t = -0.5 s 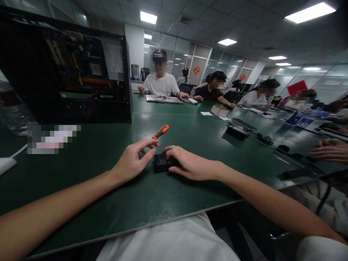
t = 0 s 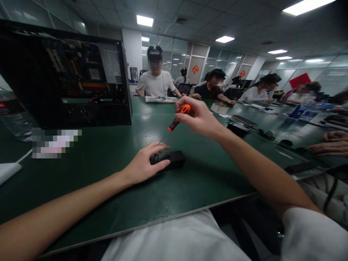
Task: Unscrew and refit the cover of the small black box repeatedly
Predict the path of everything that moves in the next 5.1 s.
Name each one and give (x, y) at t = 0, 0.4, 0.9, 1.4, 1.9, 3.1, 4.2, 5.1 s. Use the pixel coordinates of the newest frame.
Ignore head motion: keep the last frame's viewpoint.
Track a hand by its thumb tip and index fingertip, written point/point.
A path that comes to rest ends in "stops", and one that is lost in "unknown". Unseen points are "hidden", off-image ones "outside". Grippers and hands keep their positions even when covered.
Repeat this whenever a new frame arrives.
orange and black screwdriver: (173, 125) (175, 134) (172, 140) (173, 140) (174, 141) (175, 137) (204, 156) (191, 157)
small black box with circuit board: (169, 161) (167, 163) (168, 164) (167, 163) (167, 164) (161, 168) (162, 168) (156, 166)
flat black box cover: (168, 155) (167, 158) (167, 158) (167, 158) (167, 159) (161, 163) (162, 162) (157, 160)
left hand: (169, 161)/(171, 150) (166, 166)/(169, 155) (167, 167)/(169, 156) (167, 167)/(169, 156) (167, 167)/(169, 156) (166, 171)/(167, 161) (170, 169)/(169, 161) (161, 171)/(163, 157)
right hand: (173, 118)/(177, 116) (170, 125)/(171, 123) (170, 133)/(170, 130) (171, 132)/(173, 128) (171, 133)/(173, 129) (172, 132)/(175, 128) (207, 159)/(198, 155) (190, 162)/(186, 158)

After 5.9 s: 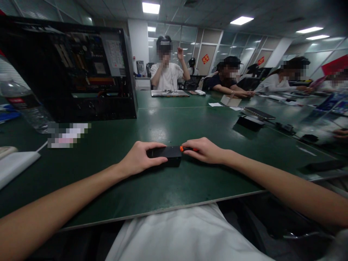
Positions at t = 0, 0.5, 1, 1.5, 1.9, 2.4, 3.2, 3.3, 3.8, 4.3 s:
orange and black screwdriver: (185, 149) (185, 147) (183, 146) (188, 148) (186, 143) (158, 173) stops
small black box with circuit board: (165, 157) (166, 158) (166, 158) (166, 159) (165, 159) (164, 160) (284, 136) (283, 138) (278, 137) (278, 137)
flat black box cover: (165, 152) (166, 152) (165, 152) (164, 152) (151, 140) (153, 144) (168, 170) (167, 170) (168, 167) (277, 126)
left hand: (168, 160)/(167, 149) (169, 161)/(168, 149) (169, 160)/(168, 149) (168, 158)/(168, 148) (154, 137)/(152, 148) (154, 140)/(154, 141) (170, 164)/(170, 170) (170, 163)/(169, 169) (171, 165)/(165, 166) (172, 163)/(166, 166)
right hand: (184, 154)/(180, 151) (185, 152)/(180, 148) (184, 150)/(179, 145) (183, 153)/(179, 149) (188, 146)/(186, 143) (168, 172)/(162, 151) (278, 136)/(285, 133) (277, 137)/(286, 135) (172, 157)/(167, 170) (270, 130)/(263, 127)

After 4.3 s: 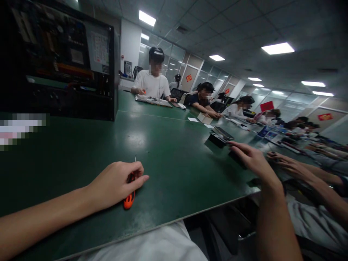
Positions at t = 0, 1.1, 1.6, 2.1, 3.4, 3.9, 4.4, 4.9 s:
orange and black screwdriver: (130, 190) (130, 190) (130, 190) (130, 190) (134, 157) (143, 157) (162, 138) (155, 133)
small black box with circuit board: (217, 141) (217, 141) (217, 141) (217, 141) (159, 149) (152, 155) (152, 156) (147, 160)
flat black box cover: (237, 148) (241, 154) (239, 153) hidden (242, 155) stops
flat black box cover: (218, 137) (218, 137) (218, 137) (218, 137) (159, 145) (151, 150) (153, 151) (147, 155)
left hand: (149, 178)/(140, 181) (148, 176)/(141, 184) (149, 176)/(141, 184) (147, 177)/(140, 186) (142, 166)/(141, 161) (151, 175)/(144, 154) (143, 159)/(144, 146) (146, 164)/(147, 153)
right hand: (232, 150)/(228, 147) (244, 155)/(244, 154) (242, 154)/(241, 153) unknown

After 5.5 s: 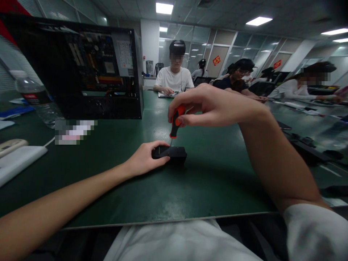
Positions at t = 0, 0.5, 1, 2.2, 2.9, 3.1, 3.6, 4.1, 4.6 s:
orange and black screwdriver: (174, 130) (174, 130) (173, 131) (181, 128) (175, 128) (176, 129) (175, 130) (173, 127) (172, 128)
small black box with circuit board: (170, 156) (170, 155) (170, 156) (164, 161) stops
flat black box cover: (170, 152) (170, 151) (170, 152) (164, 156) stops
left hand: (170, 158)/(170, 149) (169, 160)/(170, 146) (170, 159)/(170, 149) (168, 165)/(170, 154) stops
right hand: (179, 124)/(170, 122) (181, 123)/(172, 123) (179, 125)/(171, 125) (180, 126)/(173, 125) (173, 127)/(169, 126) (174, 126)/(169, 127) (172, 127)/(167, 126) (167, 123)/(164, 125) (169, 124)/(164, 127)

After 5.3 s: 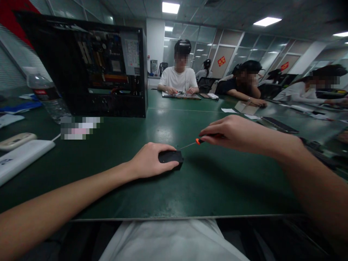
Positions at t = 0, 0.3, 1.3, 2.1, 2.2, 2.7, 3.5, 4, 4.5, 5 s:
orange and black screwdriver: (202, 140) (210, 145) (208, 147) (210, 147) (209, 149) (210, 148) (195, 151) (191, 149) (191, 147) (172, 149)
flat black box cover: (170, 156) (170, 157) (167, 159) (167, 158) (168, 160) (168, 159) (168, 158) (172, 154) (167, 140) (162, 137)
left hand: (178, 165)/(177, 153) (176, 164)/(176, 155) (163, 137)/(163, 130) (173, 153)/(173, 146) (180, 170)/(180, 156) (178, 168)/(178, 157) (168, 167)/(172, 154) (174, 164)/(174, 153) (169, 144)/(169, 145) (164, 138)/(163, 140)
right hand: (204, 142)/(200, 144) (206, 143)/(209, 147) (206, 142)/(216, 149) (207, 142)/(213, 148) (207, 143)/(213, 149) (208, 142)/(217, 151) (191, 155)/(194, 154) (192, 153)/(188, 149) (191, 151)/(188, 148) (180, 177)/(172, 152)

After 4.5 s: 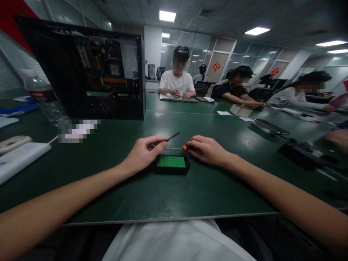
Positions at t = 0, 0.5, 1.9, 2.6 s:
orange and black screwdriver: (189, 148) (170, 150) (170, 150) (172, 183)
small black box with circuit board: (172, 165) (171, 164) (261, 137) (261, 137)
flat black box cover: (165, 141) (160, 138) (173, 163) (264, 133)
left hand: (167, 144)/(167, 146) (162, 139)/(162, 141) (174, 164)/(169, 168) (176, 177)/(174, 174)
right hand: (188, 152)/(186, 148) (178, 177)/(170, 153) (176, 150)/(171, 167) (265, 135)/(267, 133)

